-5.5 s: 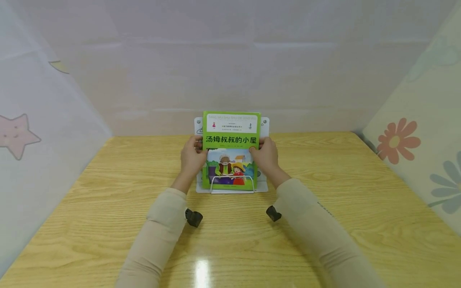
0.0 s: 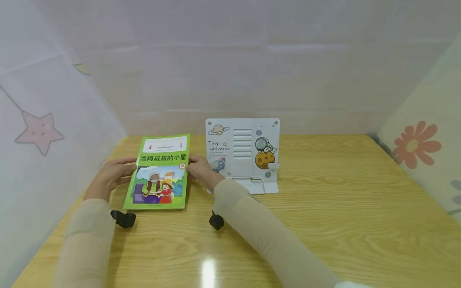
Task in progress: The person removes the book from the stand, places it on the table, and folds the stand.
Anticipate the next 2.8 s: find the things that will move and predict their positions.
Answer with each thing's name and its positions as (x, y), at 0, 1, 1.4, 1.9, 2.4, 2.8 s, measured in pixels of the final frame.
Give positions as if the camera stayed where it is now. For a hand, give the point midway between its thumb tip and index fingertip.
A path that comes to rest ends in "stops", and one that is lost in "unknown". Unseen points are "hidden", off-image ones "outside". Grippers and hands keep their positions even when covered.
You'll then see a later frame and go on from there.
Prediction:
left hand: (139, 162) (143, 168) (142, 169) (141, 169) (139, 157) (144, 148)
right hand: (188, 164) (191, 172) (191, 173) (191, 171) (188, 164) (194, 152)

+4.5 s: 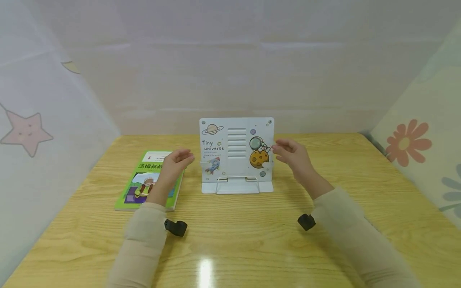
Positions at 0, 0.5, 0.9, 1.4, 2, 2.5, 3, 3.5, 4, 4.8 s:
left hand: (196, 154) (205, 157) (211, 159) (217, 161) (215, 162) (214, 161) (212, 161) (211, 161) (210, 159) (210, 162)
right hand: (280, 144) (279, 151) (270, 159) (266, 161) (269, 160) (272, 160) (273, 160) (273, 160) (273, 155) (273, 149)

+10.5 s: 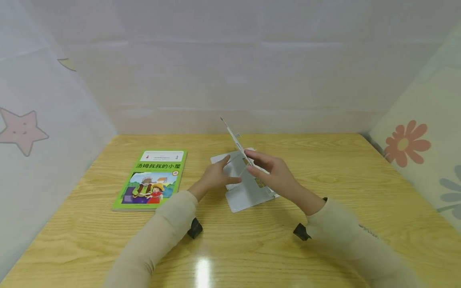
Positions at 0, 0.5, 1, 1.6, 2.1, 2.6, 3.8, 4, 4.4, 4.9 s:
white folding book stand with space cartoons: (244, 170) (244, 170) (244, 170) (252, 168) (256, 166) (258, 165) (254, 167) (251, 168) (249, 169) (243, 169)
left hand: (240, 168) (235, 175) (235, 177) (235, 177) (235, 177) (236, 177) (235, 177) (234, 176) (235, 163) (235, 138)
right hand: (252, 160) (256, 167) (259, 166) (277, 161) (289, 154) (294, 152) (278, 158) (273, 162) (265, 163) (254, 169)

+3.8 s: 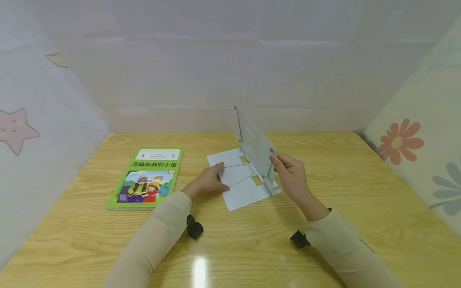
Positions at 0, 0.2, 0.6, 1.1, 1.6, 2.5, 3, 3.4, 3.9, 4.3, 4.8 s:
white folding book stand with space cartoons: (250, 166) (247, 166) (245, 168) (240, 168) (236, 164) (235, 169) (234, 173) (234, 176) stops
left hand: (231, 176) (231, 175) (231, 161) (231, 137) (223, 145) (211, 166) (208, 175) (207, 179) (206, 183) stops
right hand: (274, 157) (269, 161) (262, 162) (250, 167) (239, 177) (225, 193) (222, 201) (222, 205) (224, 208) (230, 207) (270, 181)

